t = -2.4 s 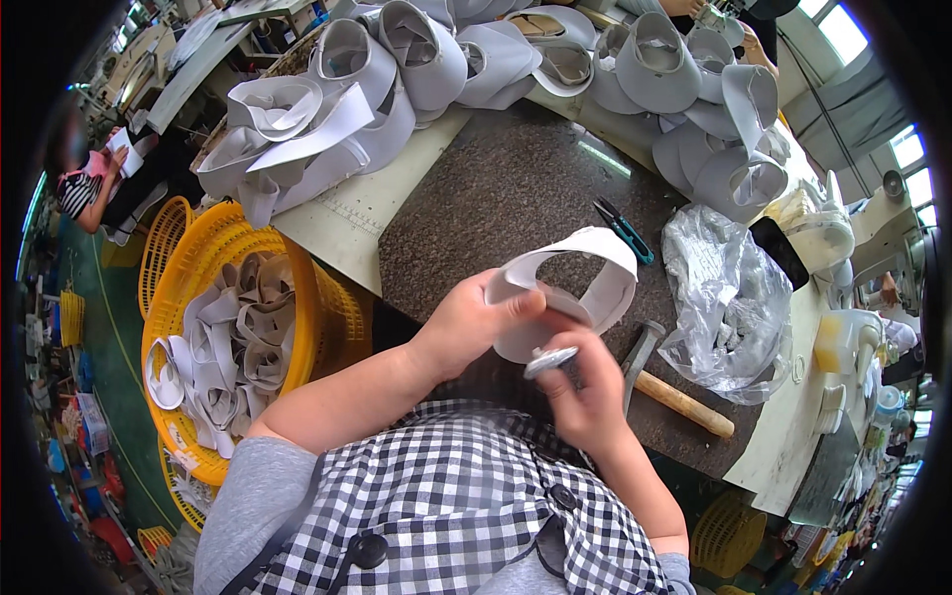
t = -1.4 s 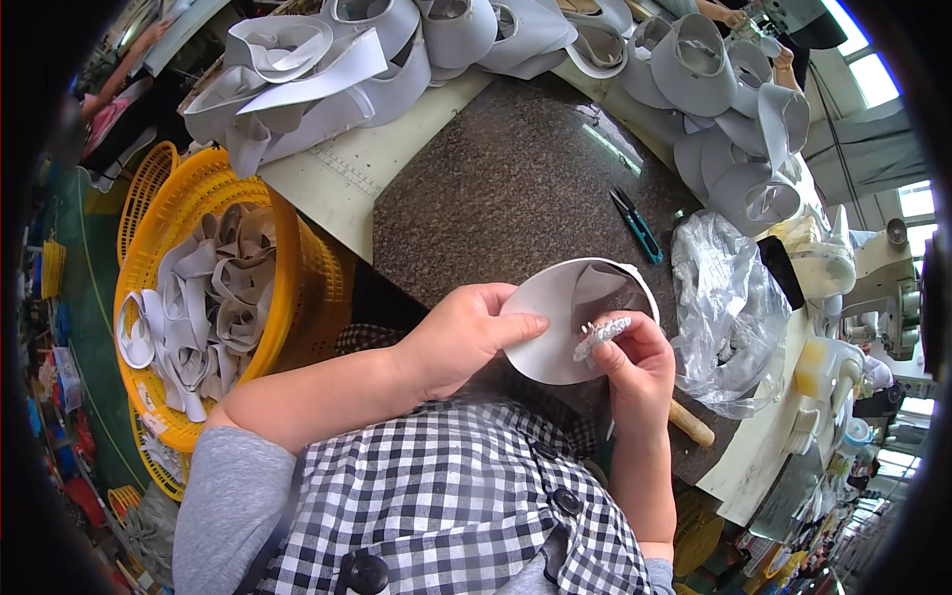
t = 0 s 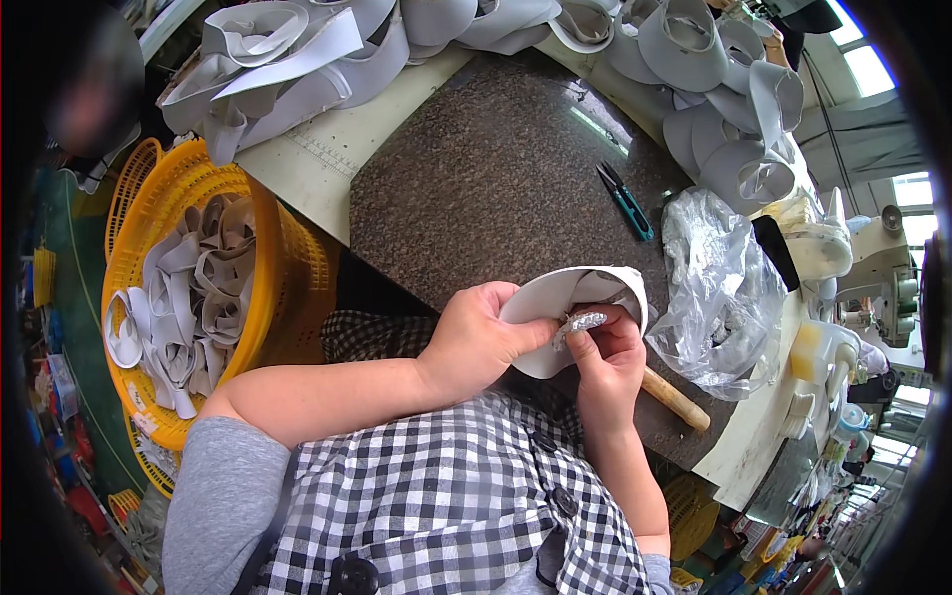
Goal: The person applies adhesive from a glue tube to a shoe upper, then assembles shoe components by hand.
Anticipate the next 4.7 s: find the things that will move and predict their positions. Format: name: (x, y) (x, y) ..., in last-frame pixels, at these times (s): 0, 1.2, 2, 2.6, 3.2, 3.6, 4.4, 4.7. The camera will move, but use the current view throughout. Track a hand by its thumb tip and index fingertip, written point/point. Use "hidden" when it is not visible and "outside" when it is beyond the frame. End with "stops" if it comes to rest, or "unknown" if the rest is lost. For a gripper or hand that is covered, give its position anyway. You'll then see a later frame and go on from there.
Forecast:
white shoe upper: (573, 309) (596, 307) (579, 240) (555, 231) (543, 236) stops
left hand: (552, 327)/(556, 311) (555, 341)/(557, 320) (516, 339)/(558, 292) (530, 291)/(538, 254) (531, 277)/(533, 243) (527, 277)/(531, 257) (528, 285)/(533, 250) (534, 290)/(535, 251)
right hand: (569, 333)/(581, 312) (566, 325)/(577, 312) (615, 285)/(595, 252) (560, 298)/(570, 268) (553, 291)/(565, 266) (548, 290)/(555, 266) stops

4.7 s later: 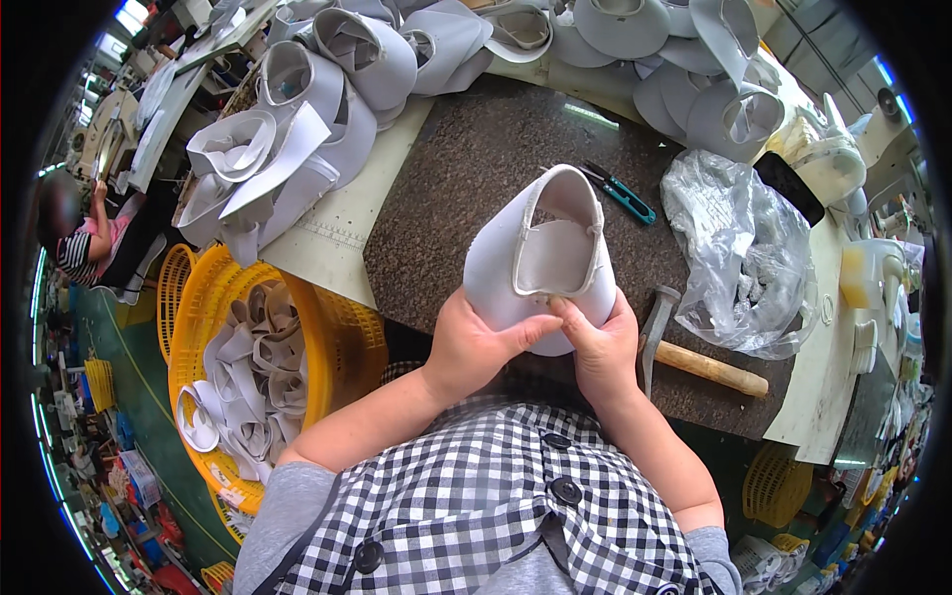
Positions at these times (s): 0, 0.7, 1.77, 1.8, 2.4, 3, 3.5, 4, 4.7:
white shoe upper: (540, 256) (513, 254) (535, 263) (534, 263) (555, 237) outside outside (638, 11) (638, 11)
wooden-handled hammer: (695, 364) (695, 364) (617, 341) (617, 332) (716, 364) (748, 371) stops
left hand: (545, 308)/(538, 271) (514, 303)/(475, 234) (500, 311)/(510, 236) (500, 312)/(509, 237) (552, 308)/(572, 267) (666, 3)/outside (646, 14)/outside (739, 143)/(759, 124) (687, 278)/(679, 262)
right hand: (555, 304)/(569, 275) (651, 344)/(656, 299) (588, 341)/(583, 320) (596, 337)/(592, 315) (674, 351)/(694, 328) (723, 296)/(731, 293) (725, 291)/(734, 293) (717, 258)/(721, 258) (727, 279)/(728, 269)

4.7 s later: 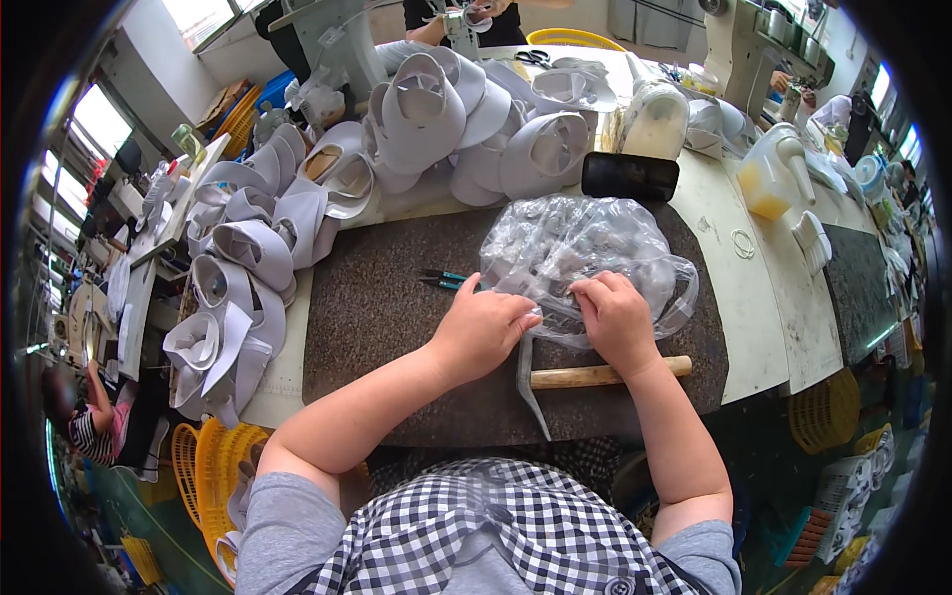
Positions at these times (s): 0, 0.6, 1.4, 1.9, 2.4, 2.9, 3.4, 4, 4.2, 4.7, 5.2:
small silver ornament: hidden hidden hidden hidden hidden hidden hidden (576, 337) (550, 351) (534, 363) (531, 371)
left hand: (533, 320)/(529, 309) (556, 378)/(566, 326) (549, 396)/(561, 360) (546, 381)/(556, 371) (547, 369)/(560, 362) (538, 380)/(556, 374) (595, 289)/(591, 278) (580, 350)/(588, 329) (546, 344)/(552, 333) (531, 355)/(537, 350) (536, 362)/(536, 357)
right hand: (582, 297)/(578, 288) (560, 339)/(536, 341) (562, 366)/(530, 356) (571, 375)/(539, 373) (578, 364)/(549, 368) (573, 378)/(554, 378) (603, 341)/(609, 337) (591, 352)/(601, 345) (565, 365)/(571, 354) (547, 377)/(556, 368) (551, 386)/(552, 374)

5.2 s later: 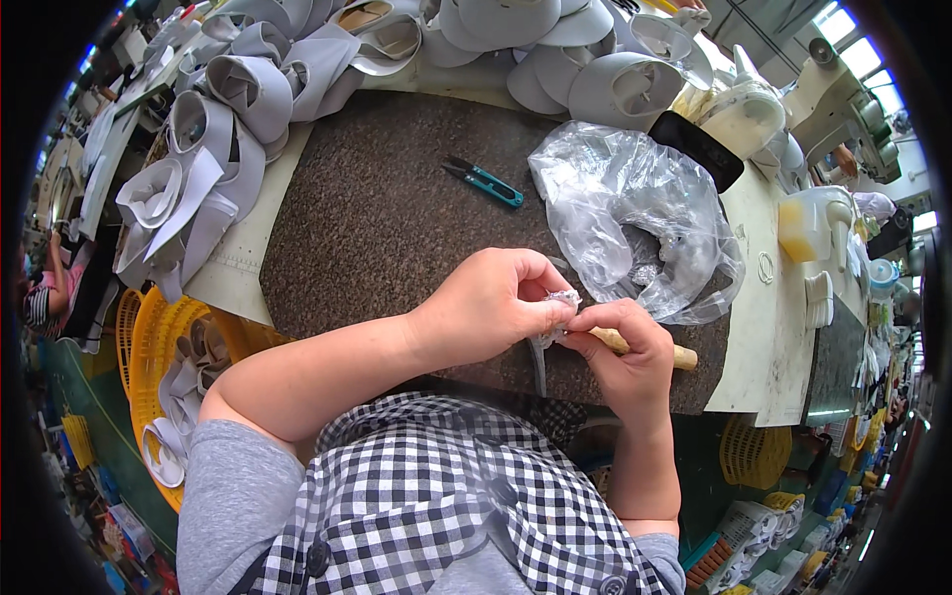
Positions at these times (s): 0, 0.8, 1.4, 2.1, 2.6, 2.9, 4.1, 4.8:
small silver ornament: (556, 315) (561, 324) (551, 306) (520, 305) (520, 322) (524, 319) (458, 309) (458, 311)
white shoe upper: (372, 15) (372, 15) (372, 15) (372, 15) (372, 15) (372, 15) (372, 13) (396, 259)
white shoe upper: (388, 45) (388, 45) (388, 45) (388, 45) (388, 45) (388, 45) hidden (401, 156)
left hand: (570, 308)/(566, 301) (572, 328)/(562, 322) (522, 282)/(534, 290) (495, 294)/(495, 286) (495, 308)/(500, 303) (496, 318)/(508, 300) (354, 30)/(346, 32) (412, 353)/(403, 328)
right hand: (571, 339)/(580, 327) (564, 346)/(577, 341) (562, 319)/(572, 279) (545, 302)/(515, 289) (534, 312)/(505, 299) (544, 310)/(510, 300) (454, 320)/(457, 303) (452, 324)/(457, 303)

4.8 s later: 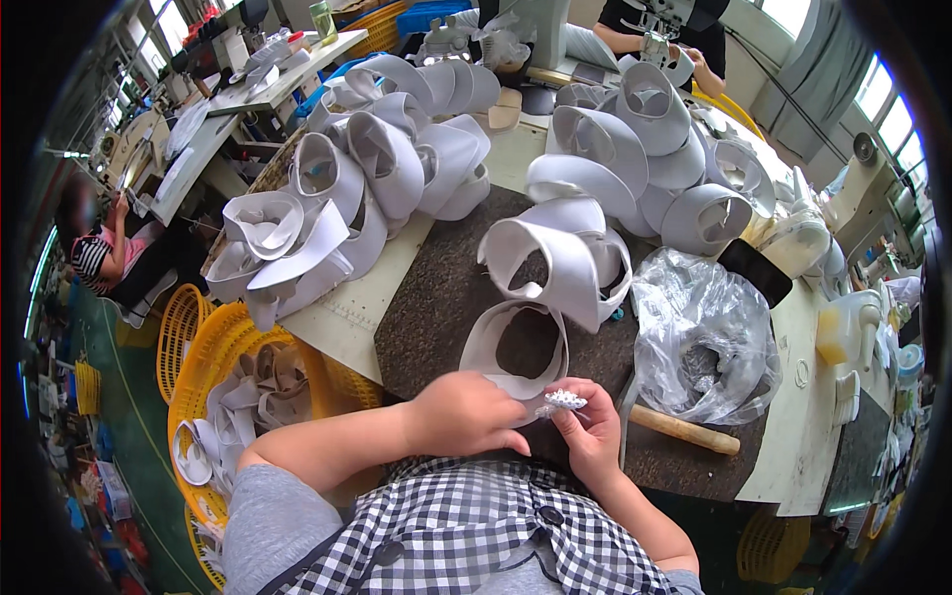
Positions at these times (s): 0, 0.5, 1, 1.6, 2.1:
small silver ornament: (561, 402) (640, 306) (605, 270) (494, 417) (523, 432)
white shoe upper: (515, 351) (456, 376) (380, 346) (450, 372) (500, 400)
white shoe upper: (538, 268) (548, 303) (431, 251) (488, 246) (402, 206)
white shoe upper: (598, 271) (600, 264) (614, 225) (605, 236) (605, 236)
white shoe upper: (580, 184) (556, 162) stops
left hand: (515, 431)/(513, 409) (509, 339)/(516, 320) (402, 291)/(408, 286) (469, 282)/(463, 287) (374, 214)/(379, 213)
right hand: (555, 412)/(561, 395) (624, 318)/(629, 300) (606, 283)/(619, 269) (506, 426)/(503, 406) (539, 435)/(533, 419)

